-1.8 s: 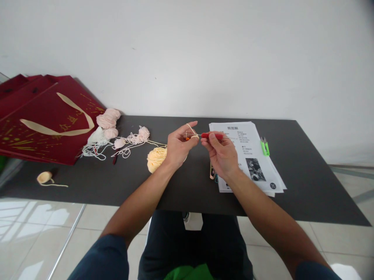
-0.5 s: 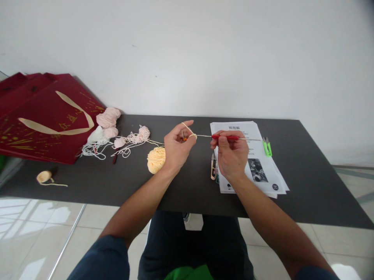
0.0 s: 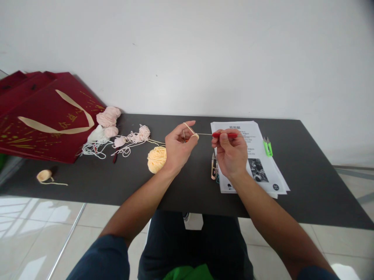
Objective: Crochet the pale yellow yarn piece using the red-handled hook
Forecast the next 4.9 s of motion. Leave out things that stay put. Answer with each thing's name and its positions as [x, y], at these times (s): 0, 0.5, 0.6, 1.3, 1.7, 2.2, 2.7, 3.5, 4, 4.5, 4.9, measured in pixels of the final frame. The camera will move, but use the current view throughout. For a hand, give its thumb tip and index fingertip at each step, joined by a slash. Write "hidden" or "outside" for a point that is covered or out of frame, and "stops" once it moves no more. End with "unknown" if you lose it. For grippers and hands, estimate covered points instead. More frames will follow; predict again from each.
red-handled crochet hook: [225, 135] [224, 137] [226, 138] [225, 141] [217, 150] [209, 154] [209, 148] [226, 139] [228, 138] [230, 138] [225, 134]
pale yellow crochet piece: [195, 136] [195, 136] [195, 136] [194, 136] [191, 135] [191, 133] [193, 131] [199, 138] [198, 139] [195, 145] [198, 140]
left hand: [199, 136]/[195, 122] [198, 136]/[195, 123] [199, 136]/[194, 122] [197, 134]/[192, 124] [193, 133]/[188, 125] [192, 131]/[187, 125] [195, 130]/[189, 120] [203, 137]/[197, 122] [197, 140]/[202, 129] [197, 144]/[202, 131] [204, 139]/[200, 134]
right hand: [220, 133]/[223, 134] [220, 135]/[222, 136] [220, 135]/[222, 136] [216, 139]/[220, 138] [208, 149]/[208, 146] [204, 155]/[201, 150] [202, 149]/[204, 142] [216, 138]/[219, 138] [219, 136]/[221, 137] [222, 137]/[227, 137] [222, 131]/[222, 133]

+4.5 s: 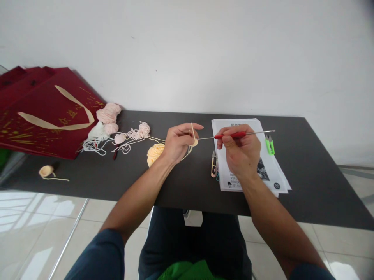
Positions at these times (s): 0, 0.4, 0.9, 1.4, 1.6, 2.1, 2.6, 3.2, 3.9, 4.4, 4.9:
red-handled crochet hook: [230, 135] [226, 131] [219, 133] [218, 134] [217, 138] [218, 135] [228, 131] [228, 136] [219, 133] stops
pale yellow crochet piece: [195, 142] [198, 136] [196, 133] [198, 133] [198, 133] [197, 132] [195, 134] [191, 140] [198, 135] stops
left hand: [197, 142]/[202, 128] [203, 136]/[200, 131] [201, 133]/[198, 126] [202, 133]/[200, 121] [202, 131]/[197, 118] [200, 131]/[198, 117] [199, 134]/[197, 117] [194, 138]/[200, 125] [203, 137]/[202, 130] [202, 135]/[202, 122] [202, 135]/[199, 117]
right hand: [222, 134]/[227, 134] [222, 127]/[222, 130] [216, 128]/[216, 131] [215, 131]/[216, 129] [210, 137]/[212, 131] [213, 135]/[213, 130] [223, 131]/[226, 130] [222, 136]/[225, 134] [218, 130]/[218, 130] stops

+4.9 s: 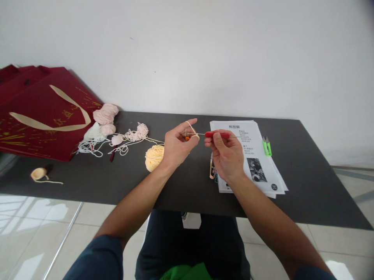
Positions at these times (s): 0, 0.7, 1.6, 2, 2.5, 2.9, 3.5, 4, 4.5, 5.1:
red-handled crochet hook: [217, 135] [227, 138] [218, 150] [217, 148] [218, 139] [209, 150] [213, 145] [219, 137] [221, 142] [218, 144]
pale yellow crochet piece: [196, 137] [194, 137] [192, 134] [191, 133] [191, 133] [189, 131] [192, 130] [195, 131] [194, 136] [191, 135]
left hand: [200, 137]/[198, 119] [199, 137]/[197, 121] [194, 132]/[189, 123] [194, 131]/[188, 123] [193, 131]/[187, 124] [191, 129]/[185, 123] [194, 129]/[187, 121] [197, 131]/[194, 119] [197, 136]/[196, 125] [192, 134]/[193, 125]
right hand: [215, 132]/[215, 132] [222, 135]/[225, 136] [210, 149]/[211, 146] [210, 147]/[210, 144] [211, 139]/[210, 135] [203, 151]/[199, 146] [204, 143]/[204, 136] [212, 137]/[212, 133] [215, 140]/[215, 139] [212, 143]/[213, 140]

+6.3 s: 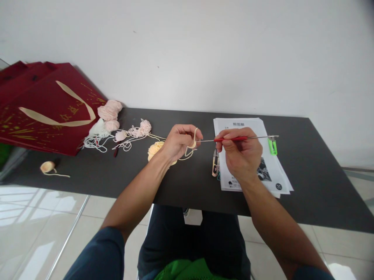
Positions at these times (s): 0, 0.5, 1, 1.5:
red-handled crochet hook: [231, 139] [232, 138] [229, 134] [223, 146]
pale yellow crochet piece: [193, 145] [194, 143] [197, 138] [195, 128]
left hand: [194, 145]/[201, 138] [194, 143]/[199, 137] [201, 139]/[199, 133] [199, 127]/[194, 113]
right hand: [221, 139]/[228, 138] [222, 138]/[228, 136] [225, 131]/[229, 133] [213, 146]/[217, 142]

